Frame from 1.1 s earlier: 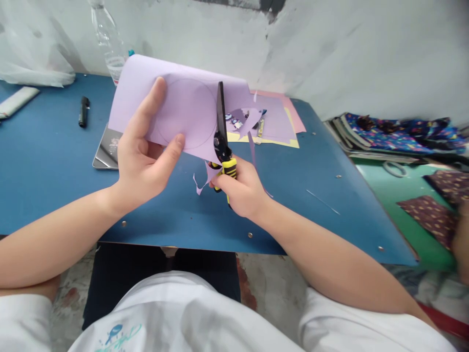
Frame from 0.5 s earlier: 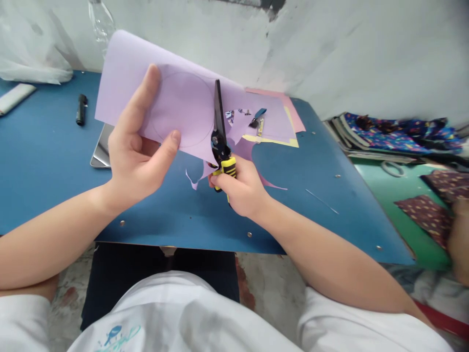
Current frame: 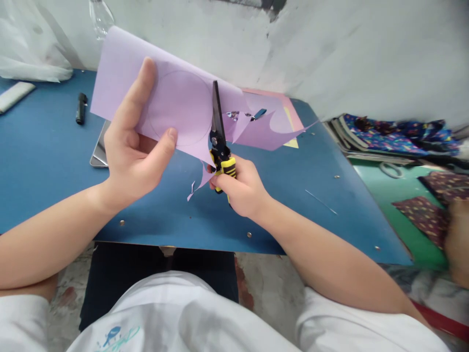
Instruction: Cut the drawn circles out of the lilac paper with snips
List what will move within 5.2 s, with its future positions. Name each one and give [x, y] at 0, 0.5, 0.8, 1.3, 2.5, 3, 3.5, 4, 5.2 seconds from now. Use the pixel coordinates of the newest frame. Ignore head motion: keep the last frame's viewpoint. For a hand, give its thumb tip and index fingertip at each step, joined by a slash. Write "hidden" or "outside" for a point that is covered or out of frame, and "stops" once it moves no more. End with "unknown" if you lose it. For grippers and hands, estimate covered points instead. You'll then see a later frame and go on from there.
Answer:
lilac paper sheet with drawn circles: [176, 98] [174, 95] [174, 94] [174, 85] [170, 95] [166, 95] [166, 91] [171, 93] [177, 94]
left hand: [176, 134]/[165, 62] [170, 126]/[162, 52] [170, 127]/[165, 54] [171, 128]/[157, 58] [171, 125]/[155, 49] [162, 196]/[146, 75] [179, 185]/[159, 79] [185, 133]/[174, 77] [183, 168]/[164, 83]

